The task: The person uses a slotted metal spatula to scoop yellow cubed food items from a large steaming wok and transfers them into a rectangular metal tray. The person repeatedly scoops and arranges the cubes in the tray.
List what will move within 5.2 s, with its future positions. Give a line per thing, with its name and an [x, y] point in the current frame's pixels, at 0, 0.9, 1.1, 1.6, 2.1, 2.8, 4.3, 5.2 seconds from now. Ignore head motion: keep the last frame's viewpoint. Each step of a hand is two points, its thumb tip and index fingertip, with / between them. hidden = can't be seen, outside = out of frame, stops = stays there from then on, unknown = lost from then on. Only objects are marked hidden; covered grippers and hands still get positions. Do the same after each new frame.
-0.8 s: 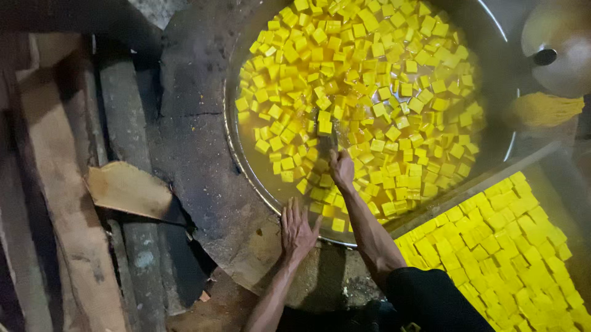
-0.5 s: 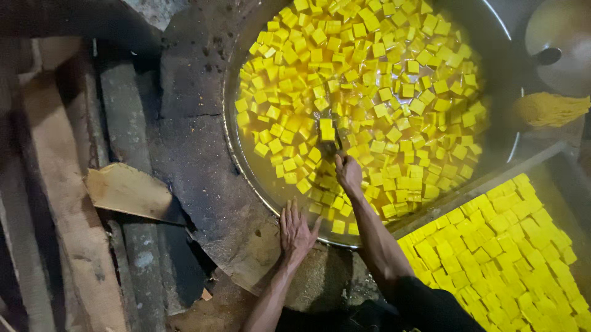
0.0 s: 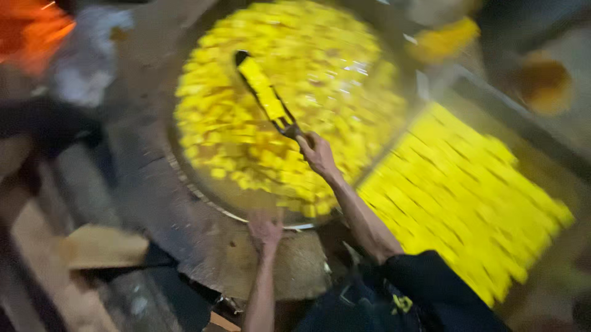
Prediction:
slotted metal spatula: [272, 101] [553, 199] [550, 198] outside [315, 138] [283, 143] [558, 288] [276, 144]
row of yellow tofu cubes: [261, 88] [534, 192] [531, 200] hidden hidden hidden hidden hidden
scoop of yellow tofu cubes: hidden hidden hidden hidden hidden [273, 115] [503, 196] hidden
left hand: [280, 211]/[263, 203] [416, 195]/[415, 181] [473, 192]/[473, 179] [519, 220]/[522, 199] [281, 192]/[267, 184] [278, 200]/[265, 192] [519, 201]/[514, 191] [267, 175]/[250, 168]
right hand: [302, 139]/[304, 141] [582, 241]/outside [573, 237]/[590, 241] [586, 278]/[578, 279] [343, 182]/[343, 191] [291, 171]/[295, 175] [541, 324]/[533, 327] [297, 169]/[303, 180]

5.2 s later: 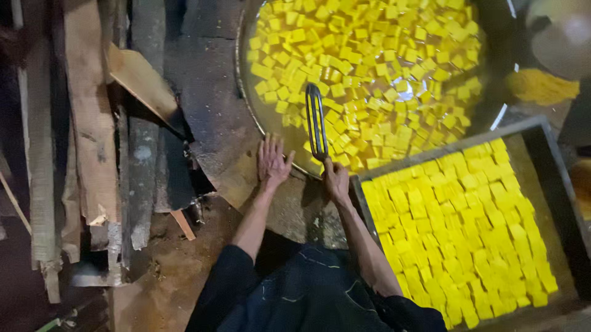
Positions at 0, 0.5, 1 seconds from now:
slotted metal spatula: [317, 124] [313, 122] [295, 105]
right hand: [328, 160]/[328, 173] [322, 142]/[331, 151] [309, 120]/[317, 124]

